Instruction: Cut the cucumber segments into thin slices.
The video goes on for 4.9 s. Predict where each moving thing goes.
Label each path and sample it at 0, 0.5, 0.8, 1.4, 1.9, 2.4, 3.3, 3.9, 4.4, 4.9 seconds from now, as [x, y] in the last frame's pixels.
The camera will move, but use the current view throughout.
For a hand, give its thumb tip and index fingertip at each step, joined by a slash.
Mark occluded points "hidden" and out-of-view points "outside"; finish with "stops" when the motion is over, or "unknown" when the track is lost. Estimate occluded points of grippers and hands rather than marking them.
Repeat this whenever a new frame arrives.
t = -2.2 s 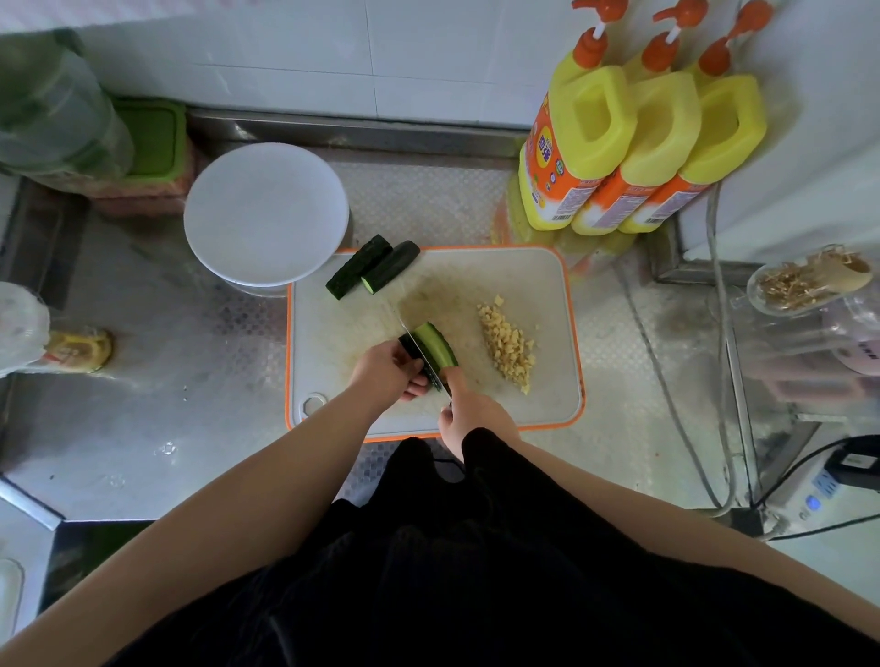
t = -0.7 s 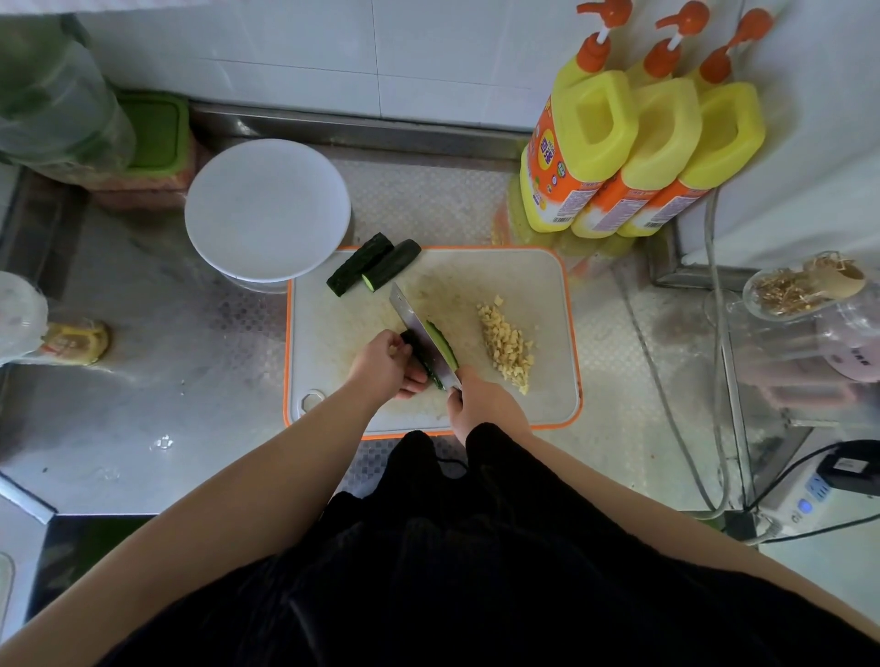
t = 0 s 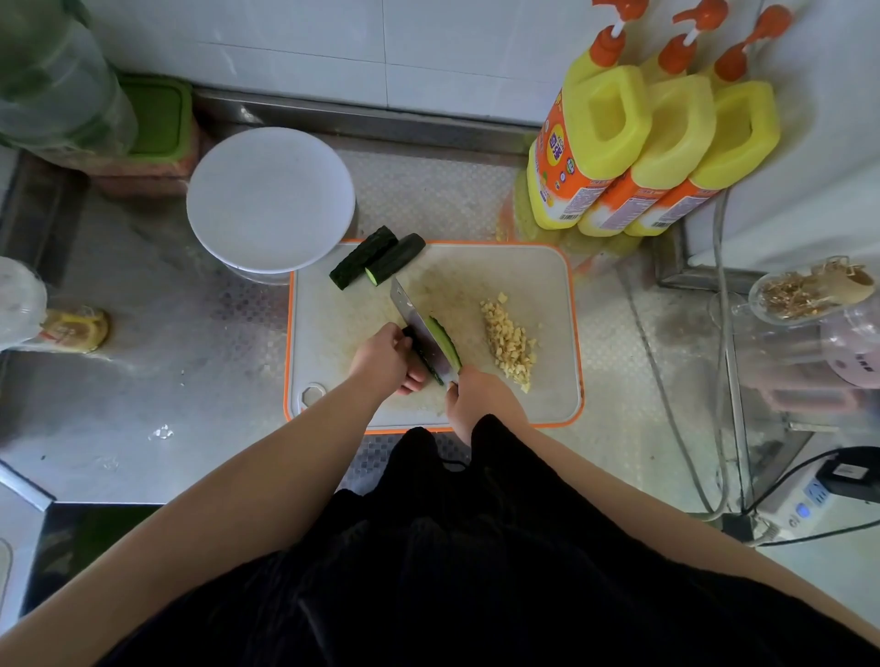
steel kitchen knife: [425, 331] [419, 329] [417, 331] [411, 328] [412, 336] [430, 329] [480, 333] [415, 347] [403, 361] [405, 356]
dark green cucumber piece: [422, 353] [420, 353] [417, 353] [419, 350] [418, 352] [425, 356] [435, 359] [389, 366] [395, 374] [395, 372]
left hand: [396, 344]/[403, 349] [396, 342]/[401, 351] [396, 343]/[405, 354] [399, 341]/[395, 354] [394, 346]/[401, 354] [408, 338]/[410, 345] [411, 361]/[430, 339] [372, 376]/[373, 342] [372, 370]/[375, 361] [367, 367]/[368, 358]
right hand: [454, 379]/[463, 388] [450, 376]/[455, 386] [445, 378]/[452, 383] [445, 385]/[450, 381] [438, 397]/[429, 358] [458, 380]/[452, 350] [496, 391]/[501, 374] [455, 382]/[462, 386] [446, 390]/[455, 390] [444, 387]/[451, 386]

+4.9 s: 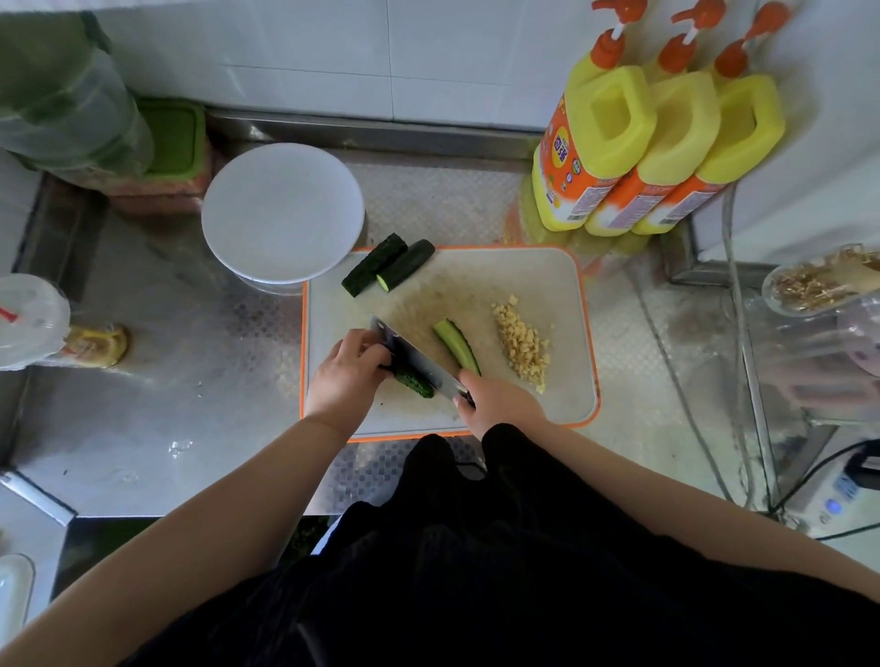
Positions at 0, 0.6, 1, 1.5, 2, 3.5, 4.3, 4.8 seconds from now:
steel kitchen knife: [419, 360] [417, 362] [414, 362] [414, 360] [406, 358] [401, 356] [408, 351] [397, 358]
left hand: [382, 373]/[383, 364] [396, 390]/[394, 371] [409, 380]/[402, 375] [398, 375]/[401, 373] [396, 374]/[401, 374] [386, 376]/[394, 372] [377, 376]/[384, 367] [376, 375]/[382, 367]
right hand: [459, 390]/[466, 389] [459, 393]/[471, 399] [454, 395]/[468, 404] [452, 394]/[462, 403] [457, 400]/[459, 405] [442, 390]/[458, 406] [443, 390]/[462, 405] [439, 392]/[456, 410]

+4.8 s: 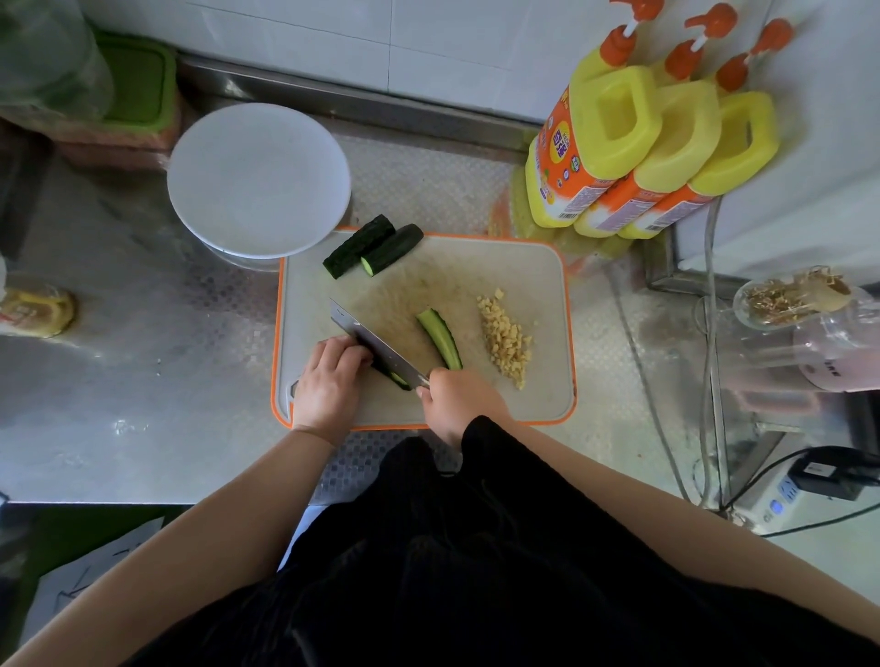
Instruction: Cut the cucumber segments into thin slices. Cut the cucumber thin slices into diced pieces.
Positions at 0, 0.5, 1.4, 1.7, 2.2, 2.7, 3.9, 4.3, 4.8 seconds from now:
steel kitchen knife: [381, 347] [374, 344] [394, 370] [403, 374] [411, 375] [393, 348] [442, 318] [444, 319] [429, 335]
dark green cucumber piece: [386, 370] [387, 371] [396, 376] [402, 377] [393, 367] [393, 367] [385, 357] [397, 353] [387, 350]
left hand: [356, 363]/[362, 354] [359, 362]/[363, 356] [418, 327]/[384, 335] [434, 343]/[387, 356] [445, 318]/[420, 334] [364, 376]/[374, 356] [380, 365]/[365, 355] [409, 358]/[391, 331] [400, 359]/[376, 337]
right hand: [422, 384]/[439, 404] [430, 389]/[436, 406] [424, 392]/[430, 381] [413, 388]/[428, 367] [427, 385]/[442, 379] [432, 378]/[449, 384] [471, 363]/[486, 375] [473, 365]/[488, 378] [462, 377]/[473, 382]

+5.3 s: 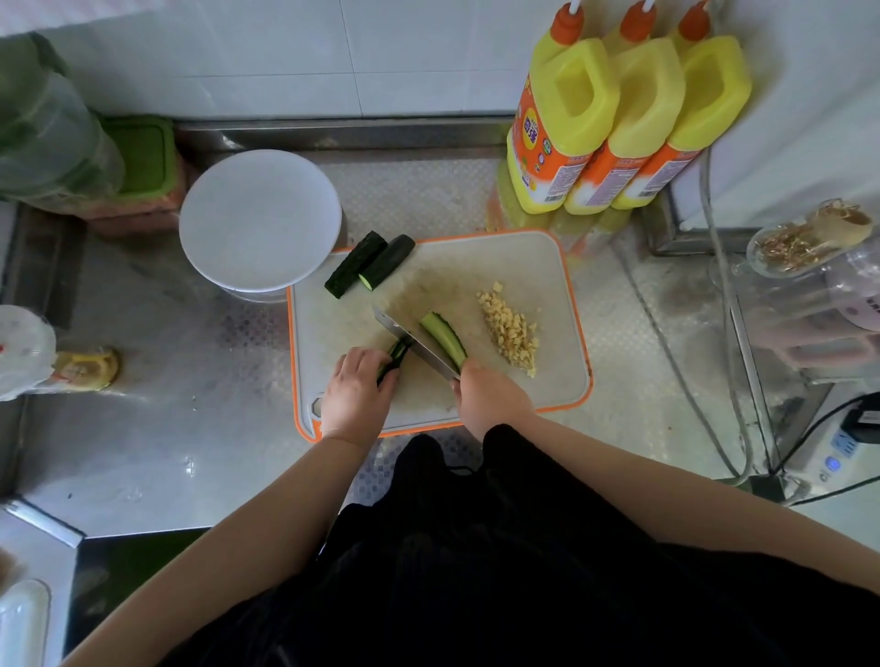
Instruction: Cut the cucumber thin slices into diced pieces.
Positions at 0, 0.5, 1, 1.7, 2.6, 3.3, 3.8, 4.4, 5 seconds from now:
steel kitchen knife: [417, 344] [411, 352] [418, 342] [412, 340] [392, 368] [387, 365] [397, 353] [373, 371] [368, 374]
dark green cucumber piece: [393, 359] [396, 355] [392, 358] [390, 362] [395, 354] [398, 350] [406, 339] [400, 351] [399, 351]
left hand: [390, 374]/[384, 367] [393, 376]/[390, 371] [392, 377]/[388, 375] [391, 378]/[386, 380] [387, 382]/[384, 387] [384, 385]/[380, 388] [383, 387]/[381, 390] [379, 392]/[375, 394] [374, 398]/[371, 397]
right hand: [458, 380]/[468, 382] [454, 381]/[465, 380] [454, 377]/[466, 382] [448, 375]/[462, 383] [439, 396]/[450, 394] [432, 391]/[447, 396] [434, 385]/[452, 394] [423, 401]/[433, 404] [415, 400]/[427, 400]

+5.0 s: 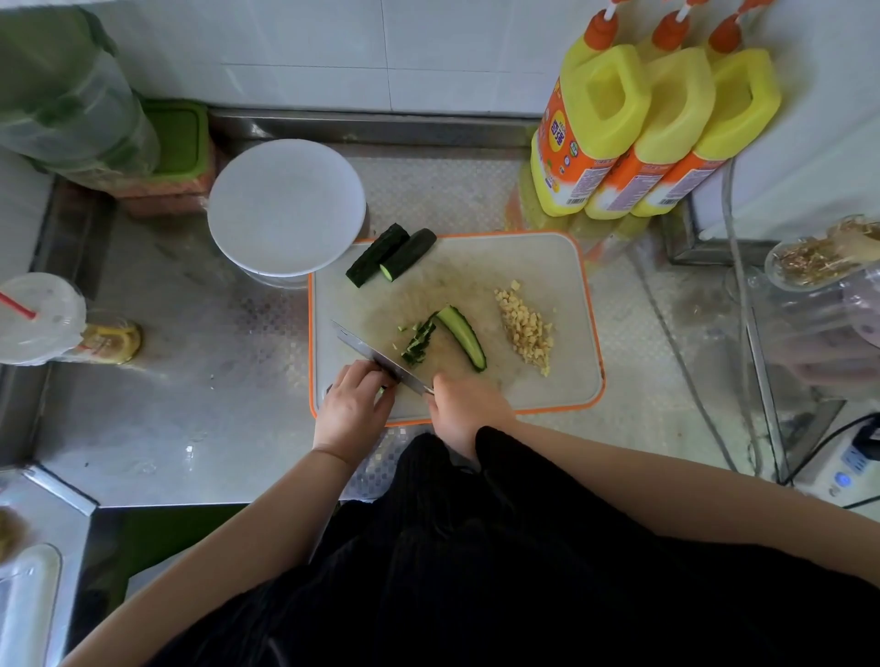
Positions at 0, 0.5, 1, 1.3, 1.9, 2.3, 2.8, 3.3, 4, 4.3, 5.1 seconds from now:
steel kitchen knife: [385, 362] [399, 343] [378, 362] [377, 355] [371, 362] [370, 347] [363, 361] [370, 350] [424, 318] [429, 336] [444, 383]
dark green cucumber piece: [415, 342] [421, 333] [415, 344] [416, 343] [414, 347] [417, 344] [413, 351] [417, 346] [411, 358] [411, 358] [437, 327]
left hand: [389, 387]/[385, 386] [390, 386]/[386, 386] [387, 386]/[386, 387] [385, 387]/[385, 388] [383, 394]/[381, 392] [379, 396]/[382, 391] [370, 391]/[366, 392] [367, 402]/[370, 395] [389, 364]/[394, 363] [363, 330]/[378, 312] [419, 358]/[438, 374]
right hand: [430, 390]/[441, 391] [433, 377]/[449, 386] [423, 392]/[436, 396] [416, 387]/[431, 391] [413, 390]/[429, 393] [408, 383]/[426, 389] [406, 387]/[422, 386] [406, 386]/[423, 392] [452, 357]/[474, 377] [467, 391]/[476, 375] [476, 401]/[480, 385]

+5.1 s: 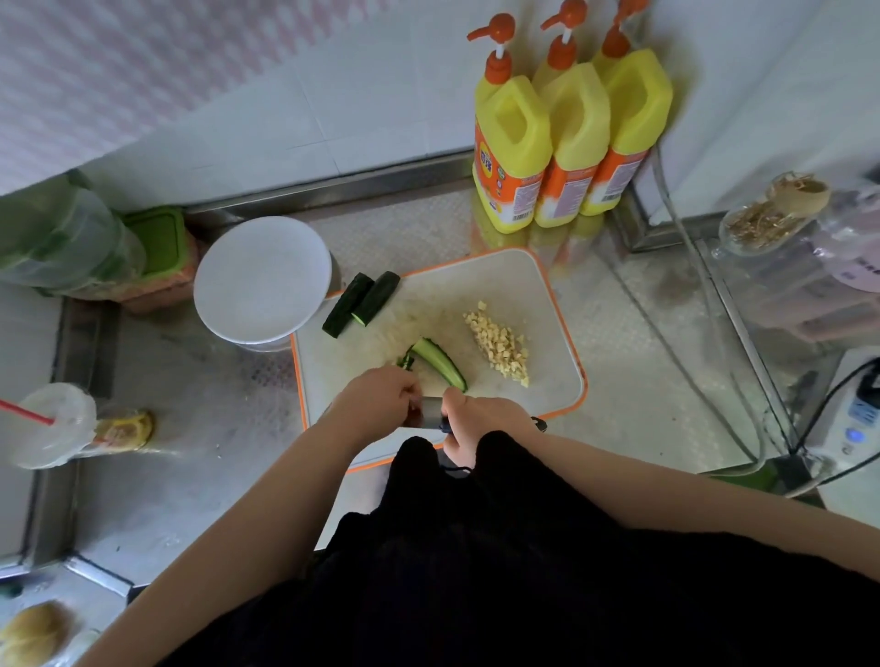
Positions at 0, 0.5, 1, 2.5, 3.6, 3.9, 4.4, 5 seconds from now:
steel kitchen knife: [419, 413] [404, 409] [419, 419] [395, 384] [432, 347] [412, 367] [448, 335] [438, 351]
dark green cucumber piece: [406, 362] [412, 375] [421, 392] [396, 365] [435, 347] [427, 338] stops
pale green cucumber slice: [440, 363] [440, 363] [450, 371] [328, 332] [353, 353] [357, 359] [370, 374] [395, 406]
left hand: [396, 393]/[416, 405] [381, 374]/[400, 387] [436, 363]/[452, 345] [338, 346]/[322, 343] [359, 360]/[347, 361] [364, 366]/[352, 369] [370, 382]/[356, 380] [381, 384]/[362, 360]
right hand: [453, 424]/[455, 409] [467, 421]/[468, 403] [471, 431]/[472, 409] [439, 404]/[457, 424] [461, 383]/[474, 407] [442, 394]/[458, 420] [472, 371]/[484, 397] [483, 380]/[504, 371]

